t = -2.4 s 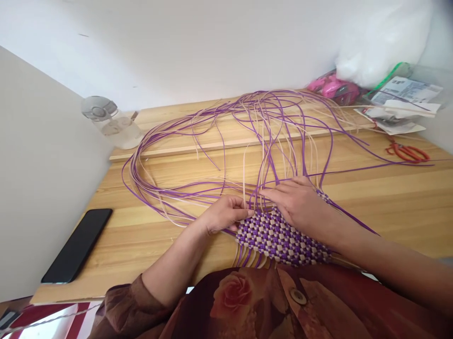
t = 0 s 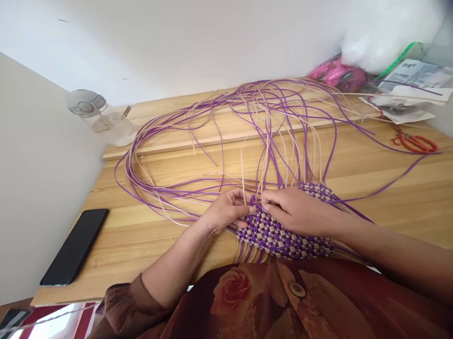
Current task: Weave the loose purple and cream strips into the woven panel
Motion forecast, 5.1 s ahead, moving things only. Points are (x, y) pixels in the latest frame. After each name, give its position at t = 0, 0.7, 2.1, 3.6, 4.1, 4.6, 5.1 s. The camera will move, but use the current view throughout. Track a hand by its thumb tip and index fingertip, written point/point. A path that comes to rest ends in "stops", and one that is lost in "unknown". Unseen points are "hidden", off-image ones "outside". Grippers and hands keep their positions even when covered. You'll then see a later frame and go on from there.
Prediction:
long purple weft strip: (372, 194) (363, 188) (364, 185) (369, 193) (373, 198) (274, 179) (217, 168)
right hand: (267, 206)/(273, 213) (263, 212)/(278, 219) (259, 201)/(262, 206) (258, 200)/(259, 198) (248, 203)/(250, 207) unknown

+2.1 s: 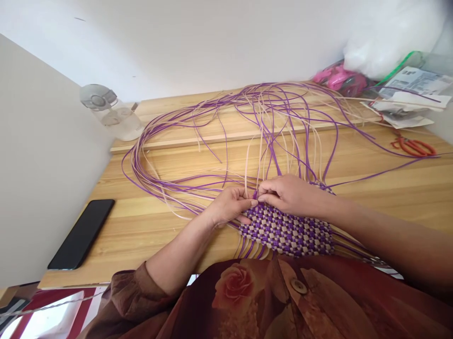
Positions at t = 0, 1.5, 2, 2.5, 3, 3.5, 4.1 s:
long purple weft strip: (361, 179) (366, 187) (369, 191) (277, 173) (222, 162) (207, 186) (209, 174)
left hand: (266, 203)/(253, 205) (264, 205)/(251, 203) (258, 208)/(255, 204) (261, 204)/(252, 203) (263, 204)/(249, 205) (262, 204)/(256, 196) (259, 197)/(252, 200)
right hand: (261, 196)/(263, 201) (260, 194)/(261, 193) (251, 197)/(253, 201) unknown

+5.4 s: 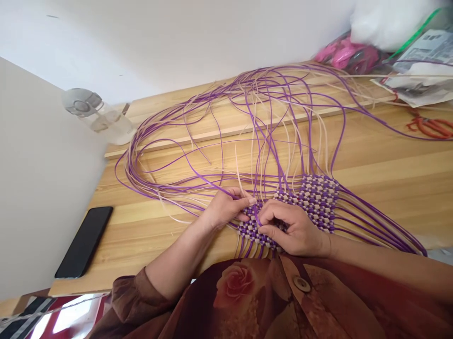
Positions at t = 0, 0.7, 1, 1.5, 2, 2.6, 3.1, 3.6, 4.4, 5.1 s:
long purple weft strip: (202, 179) (199, 180) (200, 177) (196, 178) (188, 157) (211, 151) (220, 146) (247, 139) (340, 114) (340, 114)
purple warp strip: (257, 217) (261, 216) (261, 170) (253, 185) (255, 181) (256, 173) (256, 173) (256, 173) hidden hidden
cream warp strip: (237, 169) (237, 169) (237, 169) (237, 169) (237, 169) (241, 177) (237, 182) (235, 176) (240, 176) (245, 186)
left hand: (260, 200)/(252, 202) (261, 201)/(254, 202) (261, 200)/(250, 203) (258, 214)/(252, 191) (257, 204)/(243, 198) (258, 202)/(245, 196) (260, 203)/(245, 200) (260, 202)/(244, 201) (258, 207)/(246, 203) (259, 208)/(247, 203)
right hand: (262, 228)/(265, 228) (252, 189)/(254, 191) (264, 153)/(268, 157) (252, 174)/(259, 180) (253, 178)/(260, 186) (264, 149)/(259, 140) (253, 137)/(251, 138) unknown

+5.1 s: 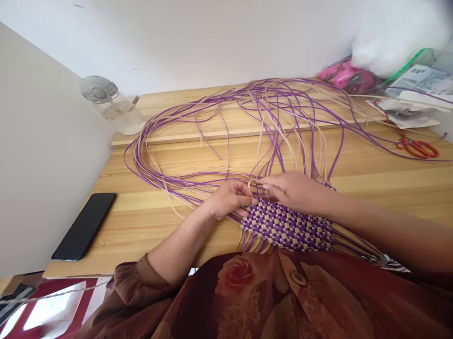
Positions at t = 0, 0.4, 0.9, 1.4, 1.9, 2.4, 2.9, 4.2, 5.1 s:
cream warp strip: (251, 183) (266, 214) (252, 191) (252, 191) (256, 190) (257, 195) (257, 199) (260, 214) (256, 198)
left hand: (263, 204)/(251, 199) (265, 198)/(255, 200) (263, 202)/(250, 199) (263, 204)/(256, 198) (266, 202)/(253, 192) (265, 192)/(257, 198) (264, 195)/(251, 200) stops
right hand: (267, 186)/(259, 189) (255, 206)/(244, 198) (258, 180)/(246, 181) (247, 190)/(250, 194) (264, 187)/(264, 192) (257, 197)/(264, 205) (263, 204)/(270, 210) (273, 215)/(269, 216) (261, 196)/(262, 201)

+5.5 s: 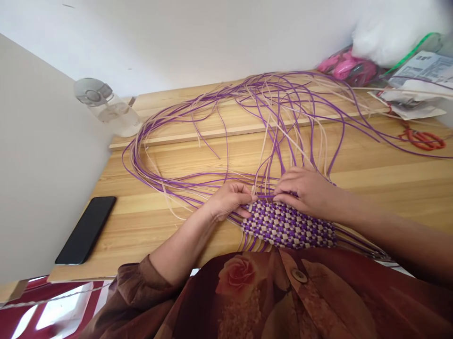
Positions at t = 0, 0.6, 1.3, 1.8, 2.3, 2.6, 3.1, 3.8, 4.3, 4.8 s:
long purple weft strip: (340, 121) (339, 125) (249, 150) (234, 156) (220, 161) (212, 172) (212, 174) (208, 173) (208, 173) (212, 167)
cream warp strip: (253, 195) (255, 195) (254, 197) (254, 196) (254, 195) (253, 196) (252, 198) (257, 203) stops
left hand: (264, 199)/(253, 199) (265, 200)/(251, 198) (260, 199)/(252, 198) (258, 198)/(251, 198) (262, 199)/(254, 200) (263, 201)/(257, 192) (257, 193)/(252, 193) (261, 193)/(251, 196) stops
right hand: (275, 196)/(276, 197) (260, 191)/(260, 186) (242, 174)/(240, 167) unknown

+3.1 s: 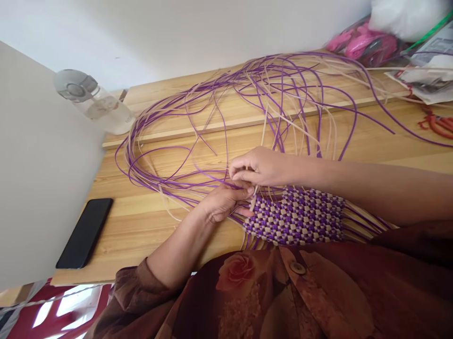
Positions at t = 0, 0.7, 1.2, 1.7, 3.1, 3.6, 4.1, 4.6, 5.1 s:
long purple weft strip: (209, 175) (204, 174) (205, 174) (209, 167) (212, 164) (209, 167) (211, 167) (211, 167) (202, 161)
cream warp strip: (253, 200) (259, 206) (263, 211) (261, 208) (263, 212) (266, 161) (262, 174) (263, 169) (263, 169)
left hand: (259, 193)/(253, 192) (264, 193)/(252, 196) (263, 191)/(252, 197) (262, 193)/(255, 198) (266, 194)/(255, 199) (265, 190)/(255, 198) (266, 192)/(256, 199) (265, 193)/(255, 201) (251, 183)/(245, 190)
right hand: (238, 179)/(241, 185) (262, 211)/(268, 218) (269, 218)/(273, 226) (266, 214)/(274, 224) (258, 184)/(262, 189) (274, 123)/(275, 132) (257, 162)/(264, 170) (288, 211)/(279, 200) (284, 226)/(276, 206)

